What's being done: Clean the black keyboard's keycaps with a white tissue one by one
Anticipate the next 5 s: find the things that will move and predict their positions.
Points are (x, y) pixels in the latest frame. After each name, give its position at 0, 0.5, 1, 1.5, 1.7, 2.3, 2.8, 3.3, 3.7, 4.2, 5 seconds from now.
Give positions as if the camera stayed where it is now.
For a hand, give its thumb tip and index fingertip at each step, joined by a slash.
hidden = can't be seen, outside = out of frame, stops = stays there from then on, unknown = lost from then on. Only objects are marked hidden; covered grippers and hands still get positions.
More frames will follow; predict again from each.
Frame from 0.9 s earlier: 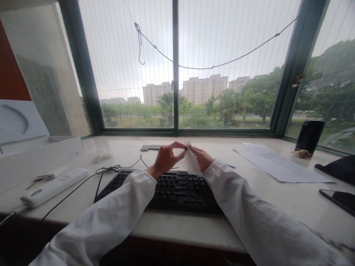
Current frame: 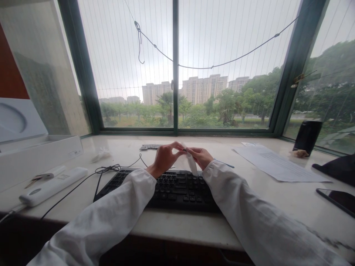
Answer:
black keycap: (185, 150) (184, 151) (182, 150) (181, 151) (182, 151) (184, 152) (182, 158) (153, 160) (125, 186) stops
left hand: (187, 152)/(184, 148) (187, 152)/(183, 151) (184, 151)/(182, 149) (183, 151)/(185, 148) (184, 150)/(184, 150) (186, 153)/(184, 150) (184, 160)/(185, 158) (154, 161)/(155, 159) (122, 189)/(126, 184) stops
right hand: (186, 149)/(183, 150) (185, 148)/(183, 152) (191, 149)/(193, 148) (183, 152)/(183, 153) (184, 151)/(183, 152) (184, 150)/(182, 153) (181, 159)/(182, 161) (186, 159)/(186, 160) (187, 161)/(186, 161) stops

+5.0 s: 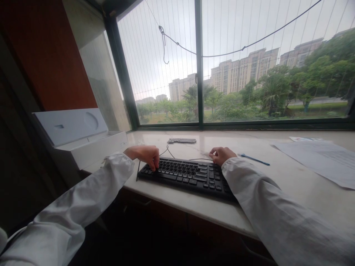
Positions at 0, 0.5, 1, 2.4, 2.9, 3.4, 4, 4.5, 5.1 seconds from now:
white tissue: (207, 154) (207, 154) (207, 154) (213, 151) (212, 152) (208, 144) (203, 150) (204, 152) (206, 152)
black keycap: hidden hidden hidden hidden (180, 136) (206, 143) (205, 145) (205, 148) (206, 148)
left hand: (154, 171)/(158, 169) (156, 170)/(157, 166) (156, 170)/(154, 161) (173, 143)/(173, 142) (181, 135)/(181, 136) (209, 144)/(210, 145) (206, 148)/(206, 141) (208, 152)/(208, 143) (209, 151)/(209, 144)
right hand: (210, 155)/(209, 156) (210, 155)/(210, 156) (211, 155)/(210, 156) (216, 149)/(219, 150) (215, 156)/(217, 156) (208, 139)/(210, 143) (206, 146)/(206, 144) stops

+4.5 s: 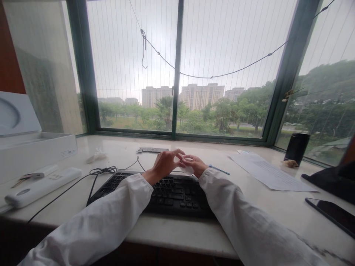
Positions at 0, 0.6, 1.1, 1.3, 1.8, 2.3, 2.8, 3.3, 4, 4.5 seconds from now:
left hand: (184, 164)/(184, 156) (186, 163)/(185, 156) (184, 163)/(185, 155) (183, 160)/(183, 154) (184, 163)/(185, 156) (184, 163)/(183, 155) (184, 160)/(182, 156) (184, 161)/(184, 155) (183, 159)/(183, 155) (184, 154)/(180, 151)
right hand: (181, 161)/(183, 159) (181, 158)/(182, 157) (183, 153)/(180, 157) (181, 156)/(180, 155) (180, 159)/(181, 157) (181, 158)/(184, 156) (180, 157)/(181, 156) (182, 156)/(186, 154) (183, 155)/(188, 153) (184, 154)/(188, 154)

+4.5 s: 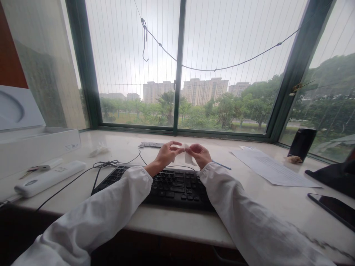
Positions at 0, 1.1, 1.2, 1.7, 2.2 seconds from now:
white tissue: (188, 154) (190, 158) (189, 158) (187, 162) (187, 162)
right hand: (185, 149)/(190, 149) (187, 146)/(186, 148) (185, 147)/(184, 150) (184, 148)/(183, 153) (184, 147)/(183, 155)

